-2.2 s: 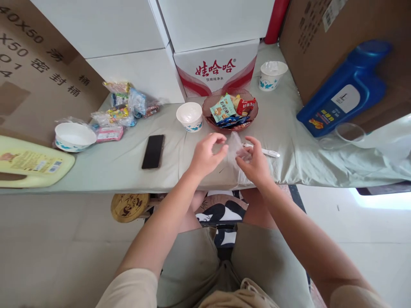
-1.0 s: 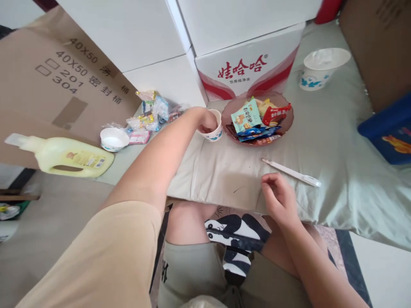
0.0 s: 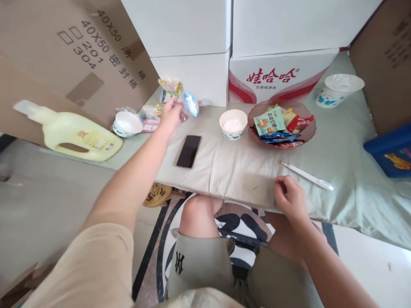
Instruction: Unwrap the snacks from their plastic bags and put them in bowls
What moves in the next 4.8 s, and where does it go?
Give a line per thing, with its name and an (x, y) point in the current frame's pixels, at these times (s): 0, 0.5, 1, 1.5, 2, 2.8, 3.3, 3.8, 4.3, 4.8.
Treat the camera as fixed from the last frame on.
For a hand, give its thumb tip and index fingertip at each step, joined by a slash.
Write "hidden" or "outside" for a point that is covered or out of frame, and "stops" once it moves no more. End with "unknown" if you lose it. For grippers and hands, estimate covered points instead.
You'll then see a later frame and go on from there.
white utility knife: (308, 176) (308, 176) (308, 176) (304, 171) (270, 180) (325, 185) stops
light blue snack packet: (190, 104) (286, 173) (271, 170) (259, 174) (258, 172) (256, 182) (257, 183) (254, 182) (249, 183) (290, 160)
clear plastic wrapper: (189, 104) (280, 175) (274, 169) (264, 173) (263, 173) (249, 179) (258, 183) (246, 189) (238, 187) (255, 183)
left hand: (186, 105)/(184, 107) (268, 178)/(267, 169) (275, 168)/(265, 163) (261, 178)/(256, 163) (260, 179)/(251, 157) (237, 169)/(237, 168) (233, 175)/(234, 170) (228, 201)/(230, 202) (239, 171)/(241, 172) (230, 160)/(232, 165)
right hand: (277, 185)/(274, 184) (281, 179)/(284, 172) (272, 194)/(267, 188) (314, 180)/(310, 176) (281, 192)/(276, 195) (265, 193)/(261, 175) (280, 190)/(278, 170) (281, 211)/(272, 205) (256, 191)/(249, 171) (282, 165)/(275, 151)

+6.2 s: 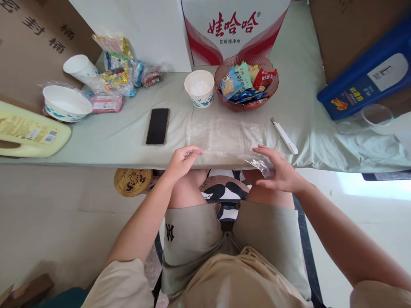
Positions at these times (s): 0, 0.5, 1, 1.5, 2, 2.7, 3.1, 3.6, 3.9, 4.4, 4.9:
clear plastic wrapper: (225, 142) (224, 149) (223, 149) (225, 158) (217, 168) (228, 146) (236, 145) (228, 156) (231, 141) (239, 138) (237, 141)
left hand: (200, 151)/(204, 154) (195, 142)/(195, 146) (192, 142)/(192, 147) (194, 146)/(197, 133) (223, 149)/(242, 132) (222, 152)/(227, 150) (217, 148)/(220, 148) (226, 127)/(216, 139) (228, 137)/(220, 128) (229, 135)/(229, 132) (228, 130)/(223, 135)
right hand: (254, 180)/(252, 153) (259, 149)/(254, 150) (258, 139)/(260, 133) (253, 163)/(258, 140) (222, 165)/(216, 143) (229, 155)/(233, 152) (244, 151)/(245, 159) (260, 146)/(253, 143) (239, 137)/(242, 130) (246, 132)/(248, 140) (254, 134)/(251, 139)

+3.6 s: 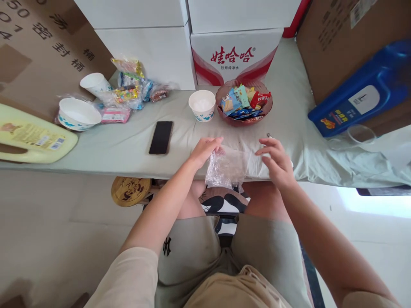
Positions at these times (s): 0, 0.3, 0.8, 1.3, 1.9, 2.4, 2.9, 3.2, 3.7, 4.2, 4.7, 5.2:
brown snack packet: (159, 93) (159, 93) (159, 93) (159, 93) (159, 93) hidden hidden hidden (161, 94) (162, 96) (241, 157) (236, 156)
clear plastic wrapper: (227, 167) (230, 153) (238, 151) (236, 153) (247, 147) (193, 92) hidden hidden hidden hidden hidden hidden
clear plastic wrapper: (161, 91) (161, 91) (161, 91) (161, 91) (161, 91) hidden hidden hidden (163, 92) (160, 93) (242, 157) (238, 156)
left hand: (226, 140)/(216, 151) (227, 149)/(220, 141) (228, 147)/(228, 145) (228, 143)/(223, 147) (251, 154)/(246, 142) (198, 91)/(193, 89) (213, 94)/(212, 91) (163, 85)/(161, 87) (163, 97)/(161, 90) (154, 91)/(157, 92) (227, 158)/(236, 157) (230, 157)/(233, 149)
right hand: (257, 158)/(251, 156) (238, 150)/(241, 143) (244, 145)/(246, 152) (251, 147)/(250, 152) (247, 150)/(250, 148) (251, 155)/(249, 155) (253, 154)/(251, 156) (252, 156)/(250, 157) (248, 160)/(248, 163) (245, 157)/(244, 160) (242, 164)/(240, 153) (242, 158)/(241, 158)

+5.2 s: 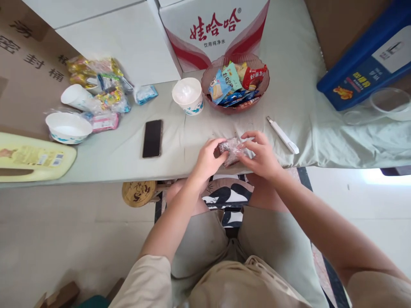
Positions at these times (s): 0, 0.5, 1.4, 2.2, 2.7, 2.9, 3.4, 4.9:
white utility knife: (283, 135) (283, 135) (276, 131) (242, 152) (268, 126) (278, 130) stops
brown snack packet: (231, 150) (232, 147) (219, 139) (208, 135) (215, 142) (216, 141) (218, 144) (230, 152)
clear plastic wrapper: (234, 150) (234, 148) (220, 140) (206, 137) (213, 144) (216, 143) (213, 146) (239, 153)
left hand: (226, 152)/(228, 142) (223, 153)/(217, 137) (225, 147)/(213, 131) (212, 141)/(199, 126) (207, 140)/(202, 135) (213, 140)/(200, 127) (194, 145)/(190, 140) (224, 157)/(231, 148)
right hand: (237, 152)/(237, 151) (234, 148)/(237, 135) (281, 138)/(281, 136) (247, 159)/(244, 164) (263, 141)/(261, 129) (236, 154)/(232, 136) (239, 146)/(236, 145) (252, 162)/(253, 166)

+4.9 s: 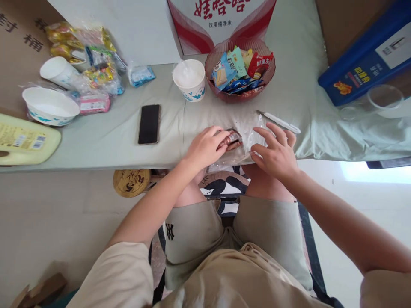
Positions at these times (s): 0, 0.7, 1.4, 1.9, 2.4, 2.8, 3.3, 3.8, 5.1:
brown snack packet: (231, 140) (223, 140) (223, 137) (237, 123) (272, 53) (257, 63) (255, 64) (265, 67) (265, 67)
clear plastic wrapper: (243, 139) (217, 144) (212, 149) (224, 142) (243, 137) (244, 138) (243, 136) (218, 136) (233, 141)
left hand: (225, 145)/(232, 137) (206, 120)/(204, 120) (213, 122)/(210, 124) (202, 124)/(204, 125) (203, 123)/(205, 126) (204, 124)/(205, 127) (204, 124)/(205, 127) (193, 99)/(195, 99) (194, 127)/(195, 132)
right hand: (253, 151)/(253, 155) (230, 148)/(217, 130) (226, 147)/(215, 128) (237, 122)/(230, 117) (278, 31)/(274, 51) (262, 56)/(266, 36) (254, 71)/(249, 64) (256, 160)/(243, 151) (274, 130)/(269, 133)

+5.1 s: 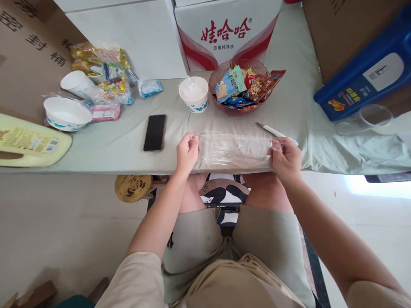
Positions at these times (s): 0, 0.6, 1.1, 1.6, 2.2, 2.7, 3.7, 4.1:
clear plastic wrapper: (234, 151) (234, 153) (232, 158) (227, 152) (231, 161) (230, 155) (231, 152) (234, 141)
left hand: (198, 137)/(198, 141) (204, 142)/(203, 140) (220, 148)/(222, 135) (222, 147)/(223, 145) (209, 140)/(212, 147) (223, 151)/(222, 142) (215, 142)/(213, 146) (205, 140)/(201, 135)
right hand: (272, 142)/(268, 144) (269, 150)/(268, 138) (250, 167)/(250, 139) (228, 150)/(227, 146) (246, 149)/(246, 151) (241, 150)/(247, 126) (249, 144)/(248, 146) (240, 151)/(247, 135)

